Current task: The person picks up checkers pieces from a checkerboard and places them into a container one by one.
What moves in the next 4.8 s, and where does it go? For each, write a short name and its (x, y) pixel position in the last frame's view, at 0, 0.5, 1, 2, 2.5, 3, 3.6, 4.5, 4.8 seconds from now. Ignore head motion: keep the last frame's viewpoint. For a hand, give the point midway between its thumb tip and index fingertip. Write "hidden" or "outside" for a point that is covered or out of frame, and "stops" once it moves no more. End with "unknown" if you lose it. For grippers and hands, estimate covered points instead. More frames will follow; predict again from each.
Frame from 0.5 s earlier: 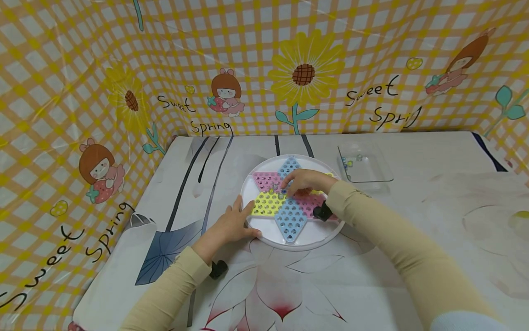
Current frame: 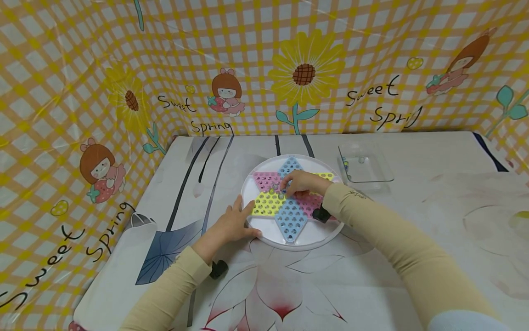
blue glass marble: (284, 190) (284, 189) (285, 189) (289, 185) (294, 181) (308, 171) (332, 163) (362, 160) (365, 161)
right hand: (299, 194) (298, 194) (298, 194) (302, 189) (308, 184) (321, 175) (344, 167) (373, 162) (376, 164)

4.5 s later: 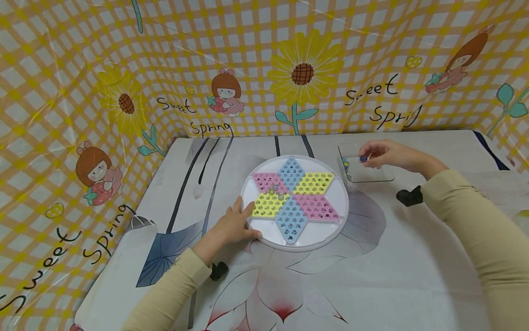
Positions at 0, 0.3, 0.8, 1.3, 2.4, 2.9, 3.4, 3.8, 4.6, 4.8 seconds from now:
blue glass marble: (363, 159) (366, 161) (357, 167) (348, 174) stops
right hand: (373, 162) (377, 163) (378, 163) (359, 165) (303, 182) (297, 194) (296, 198) (296, 199) (297, 194) (297, 193)

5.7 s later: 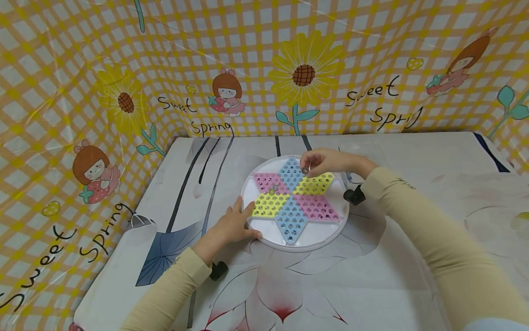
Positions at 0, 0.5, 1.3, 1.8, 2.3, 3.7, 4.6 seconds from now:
clear glass marble: (306, 171) (328, 162) (360, 163) hidden hidden hidden hidden
right hand: (318, 174) (341, 166) (370, 165) (374, 166) (362, 165) (296, 180) (289, 190)

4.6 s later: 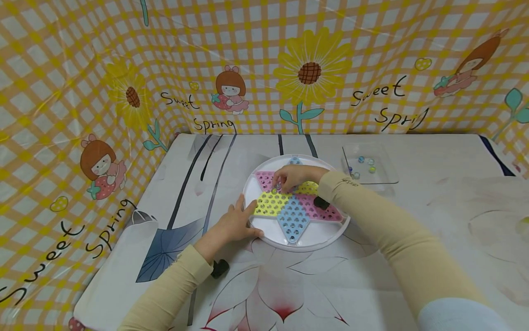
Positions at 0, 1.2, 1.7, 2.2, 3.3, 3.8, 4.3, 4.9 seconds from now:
clear glass marble: (279, 186) (281, 184) (285, 181) (295, 175) (327, 163) (345, 161) (358, 165) (365, 169)
right hand: (292, 190) (294, 188) (299, 184) (308, 178) (340, 167) (357, 165) (369, 169) (376, 171)

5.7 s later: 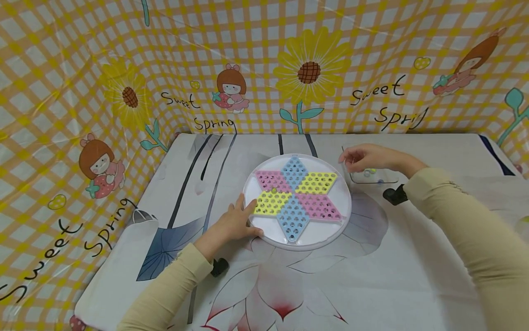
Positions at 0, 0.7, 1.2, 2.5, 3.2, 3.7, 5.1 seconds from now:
yellow glass marble: (274, 190) (274, 190) (274, 190) (275, 190) (275, 190) (278, 187) (316, 171)
right hand: (355, 167) (319, 172) (300, 179) (290, 193) (290, 194) (292, 192) (328, 175)

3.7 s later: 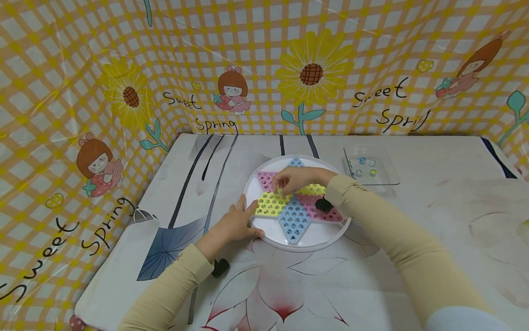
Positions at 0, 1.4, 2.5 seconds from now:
yellow glass marble: (279, 189) (318, 173) (361, 168)
right hand: (293, 194) (329, 178) (368, 171)

